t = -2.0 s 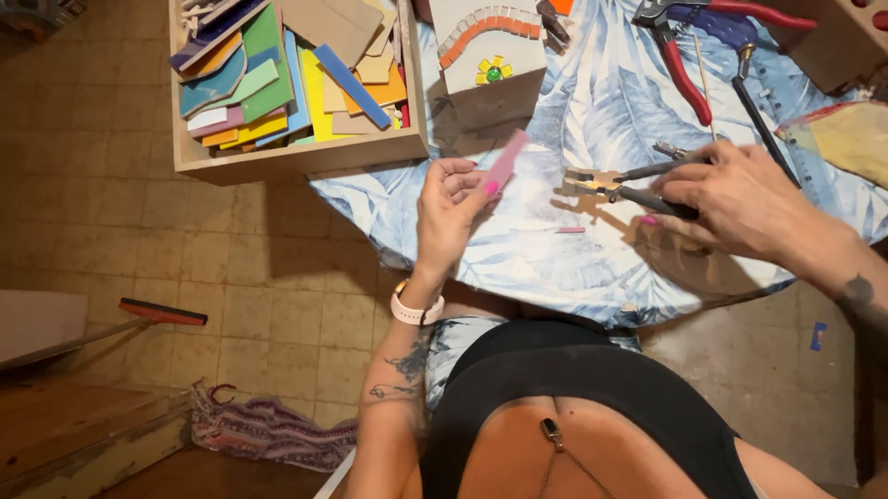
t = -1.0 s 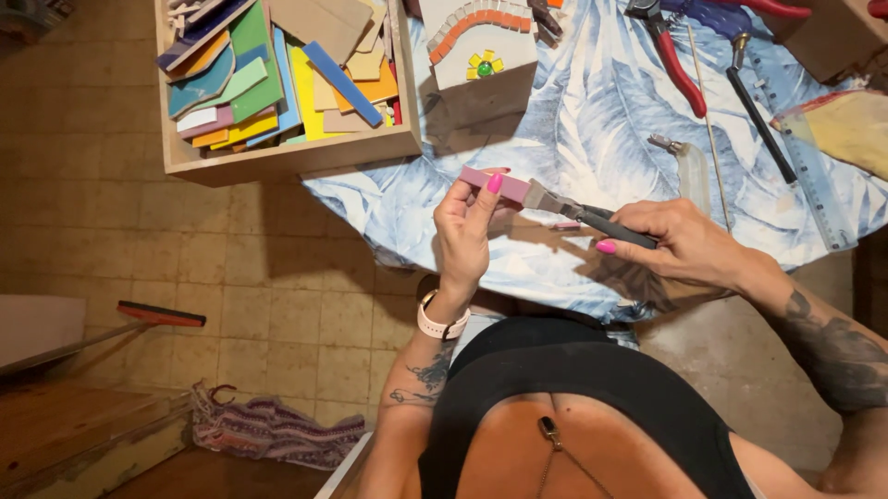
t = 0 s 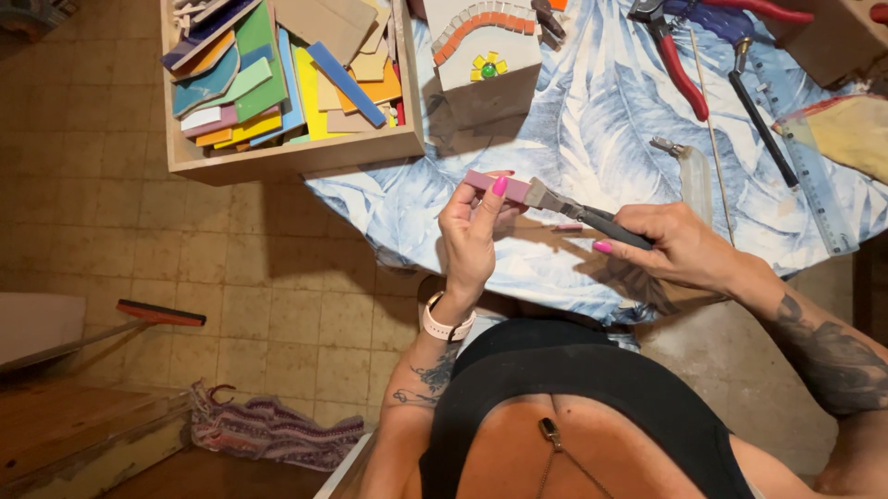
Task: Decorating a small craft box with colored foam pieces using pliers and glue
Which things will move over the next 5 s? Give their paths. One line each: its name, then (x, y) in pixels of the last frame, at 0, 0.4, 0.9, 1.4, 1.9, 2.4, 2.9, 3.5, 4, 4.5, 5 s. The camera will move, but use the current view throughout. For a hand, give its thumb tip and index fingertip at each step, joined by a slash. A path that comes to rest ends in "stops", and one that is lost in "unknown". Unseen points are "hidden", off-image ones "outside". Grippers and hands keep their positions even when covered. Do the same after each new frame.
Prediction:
wide pink tile strip: (499, 186) (502, 184) (511, 186) (503, 177) (500, 174) (514, 182) (355, 118) (319, 95) stops
black-handled pliers: (586, 215) (584, 212) (588, 217) (592, 210) (621, 199) (612, 200) (651, 178) outside (874, 150) stops
red-handled nippers: (683, 33) (683, 33) (683, 33) (683, 33) (683, 33) (683, 33) (683, 33) (683, 33) (682, 60) (680, 83) (677, 111)
left hand: (498, 187)/(505, 171) (499, 187)/(506, 173) (511, 188)/(517, 177) (500, 182)/(511, 164) (475, 173)/(500, 160) (490, 178)/(514, 164) (340, 119)/(327, 95) (350, 59)/(331, 36) (523, 176)/(522, 157) (535, 223)/(533, 211) (549, 211)/(538, 208)
right hand: (603, 247)/(614, 248) (617, 243)/(616, 228) (607, 242)/(627, 247) (614, 250)/(622, 217) (650, 241)/(646, 223) (638, 239)/(639, 220) (668, 223)/(674, 204) (881, 159)/outside (694, 75)/(737, 74) unknown

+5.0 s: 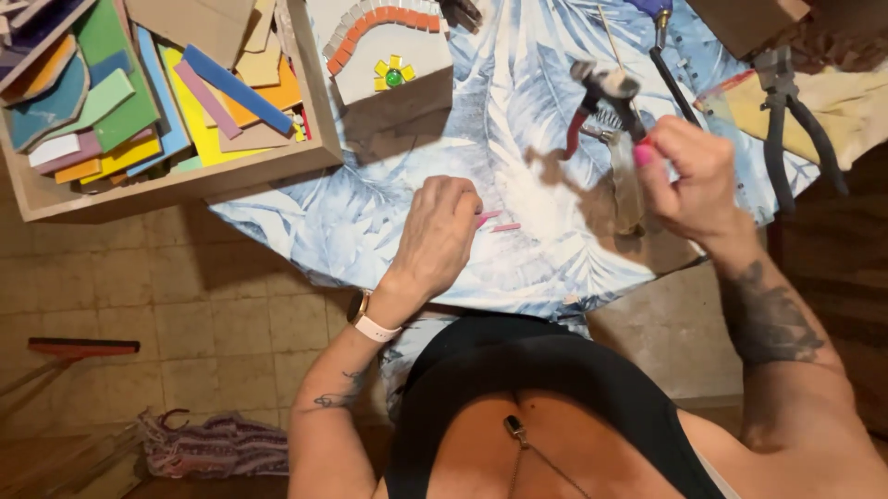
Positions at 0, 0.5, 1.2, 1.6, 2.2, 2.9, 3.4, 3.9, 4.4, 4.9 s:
red-handled nippers: (605, 103) (578, 139) (621, 84) (600, 99) (661, 18) (556, 98) (546, 117) stops
longer thin pink sliver: (490, 215) (478, 188) (524, 138) (519, 126) (542, 58) (464, 128) stops
left hand: (485, 213)/(473, 212) (473, 196)/(471, 185) (545, 149)/(544, 137) (524, 144)/(532, 128) (562, 64)/(549, 66) (472, 145)/(472, 134) (467, 132)/(467, 126) (473, 133)/(470, 125) stops
right hand: (636, 148)/(646, 173) (550, 169)/(564, 125) (561, 124)/(559, 123) (557, 128)/(550, 120) (641, 27)/(639, 54) (582, 116)/(591, 116) (576, 135)/(571, 105) stops

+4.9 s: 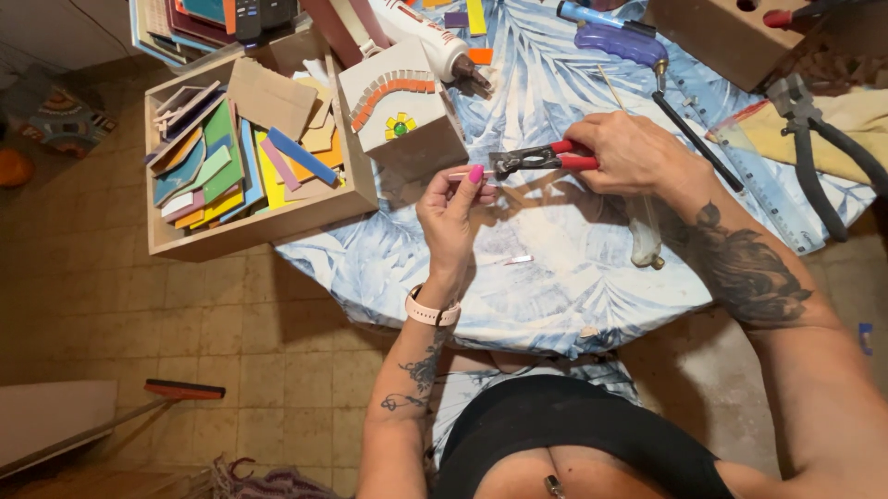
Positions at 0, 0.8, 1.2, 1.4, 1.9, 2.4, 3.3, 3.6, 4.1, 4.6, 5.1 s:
red-handled nippers: (544, 159) (540, 158) (545, 154) (555, 144) (564, 134) (566, 142) (571, 139) (575, 135) (582, 128) (584, 121) (610, 83)
longer thin pink sliver: (469, 175) (466, 174) (463, 176) (464, 177) (493, 180) (491, 186) (497, 210) (484, 228) hidden hidden hidden
shorter thin pink sliver: (518, 259) (518, 259) (518, 259) (518, 259) (518, 259) (518, 259) (518, 259) (518, 259) (518, 259) (525, 253) (532, 166)
left hand: (475, 171)/(476, 167) (471, 167)/(471, 165) (466, 167)/(468, 166) (470, 169)/(470, 166) (500, 182)/(496, 163) (505, 184)/(500, 178) (497, 205)/(496, 205) (493, 236)/(485, 226) (512, 237)/(505, 233) (526, 249)/(512, 254) (519, 165)/(523, 177)
right hand: (578, 170)/(569, 148) (578, 173)/(576, 156) (580, 170)/(577, 148) (590, 161)/(585, 138) (593, 141)/(603, 136) (600, 145)/(608, 145) (603, 145)/(610, 138) (610, 148)/(615, 133) (608, 140)/(620, 130) (611, 135)/(620, 133) (562, 151)/(573, 146)

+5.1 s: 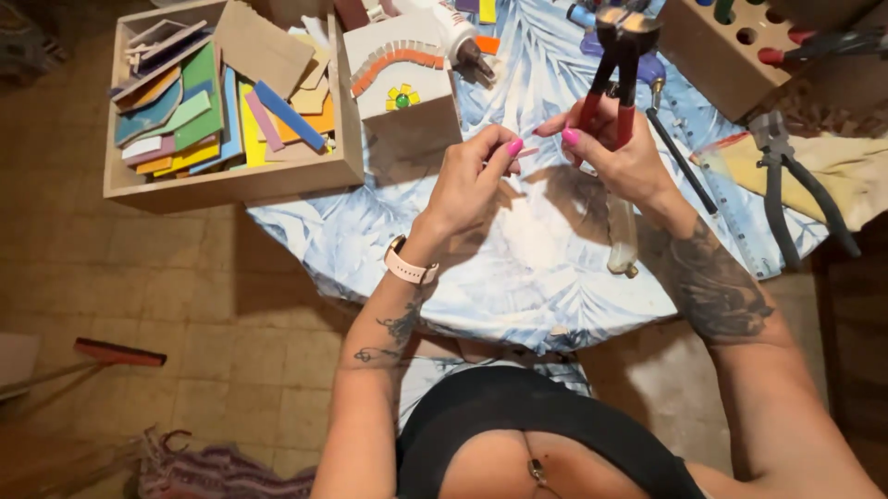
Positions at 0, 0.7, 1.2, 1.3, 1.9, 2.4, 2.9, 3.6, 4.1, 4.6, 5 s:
red-handled nippers: (616, 72) (590, 83) (586, 108) (581, 113) (563, 138) (563, 138) (564, 138) (577, 119) (576, 127) (576, 142) (576, 145)
shorter thin pink sliver: (524, 150) (519, 151) (505, 136) (503, 132) (510, 131) (512, 134) (508, 135) (515, 142) (522, 148) stops
left hand: (516, 143)/(517, 157) (504, 136)/(523, 142) (496, 137)/(502, 126) (494, 135)/(498, 124) (501, 136)/(497, 127) (502, 137)/(499, 131) (499, 139)/(495, 129) (513, 149)/(505, 128) (515, 152)/(520, 142) (518, 156)/(519, 151) (518, 157)/(519, 151)
right hand: (560, 135)/(570, 132) (532, 158)/(549, 137) (597, 127)/(610, 134) (605, 136)/(603, 133) (599, 150)/(593, 146) (605, 151)/(597, 147) (598, 151)/(606, 150) (609, 135)/(611, 128) (603, 142)/(611, 135) (597, 153)/(619, 159) (593, 158)/(605, 158)

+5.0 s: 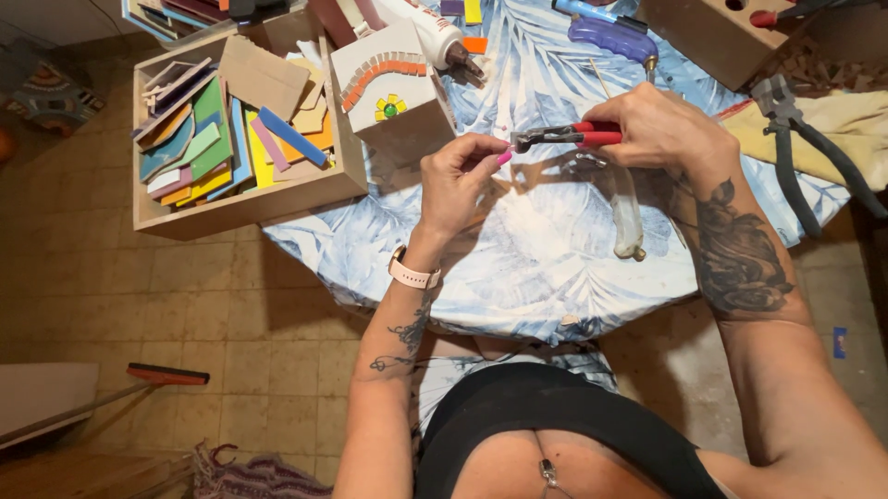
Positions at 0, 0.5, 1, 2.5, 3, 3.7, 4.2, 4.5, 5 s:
red-handled nippers: (568, 136) (563, 132) (559, 133) (565, 122) (579, 93) (595, 75) (598, 72) (592, 77) (554, 126)
longer thin pink sliver: hidden hidden hidden hidden hidden (511, 198) (517, 185) (526, 166) (526, 166)
shorter thin pink sliver: (509, 150) (505, 144) (501, 144) (501, 144) hidden hidden hidden hidden (493, 172)
left hand: (507, 154)/(507, 148) (497, 146)/(502, 139) (495, 147)/(498, 140) (492, 145)/(496, 141) (478, 218)/(481, 219) (506, 202)/(506, 207) (506, 179)/(500, 186) (531, 131)/(529, 136) (488, 171)/(482, 170)
right hand: (585, 146)/(598, 145) (592, 140)/(611, 139) (595, 139)/(606, 137) (589, 131)/(605, 124) (602, 115)/(617, 93) (632, 94)/(638, 70) (639, 97)/(643, 68) (625, 101)/(637, 70) (577, 140)/(588, 132)

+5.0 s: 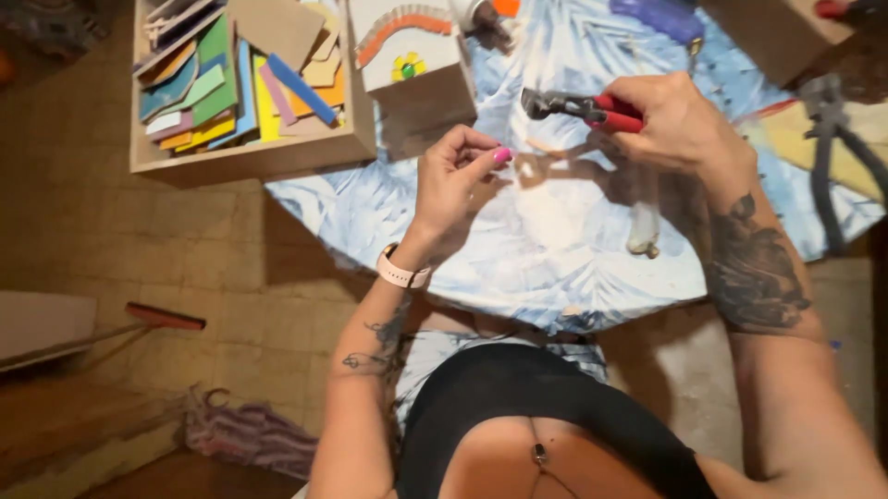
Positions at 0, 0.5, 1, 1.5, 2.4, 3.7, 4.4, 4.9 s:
red-handled nippers: (580, 109) (555, 129) (553, 135) (552, 133) (546, 137) (532, 161) stops
shorter thin pink sliver: (509, 154) (490, 149) (493, 149) (493, 148) (488, 145) (479, 174) hidden hidden
left hand: (504, 153)/(497, 151) (479, 149)/(480, 146) (482, 149)/(484, 147) (480, 148)/(481, 146) (476, 147)/(475, 144) (464, 156)/(491, 139) (468, 173)/(479, 151) (470, 172)/(480, 150)
right hand: (603, 128)/(615, 120) (582, 139)/(584, 128) (590, 148)/(586, 133) (587, 147)/(580, 130) (576, 148)/(568, 134) (561, 182)/(556, 160) (559, 188)/(559, 164) (563, 185)/(568, 163)

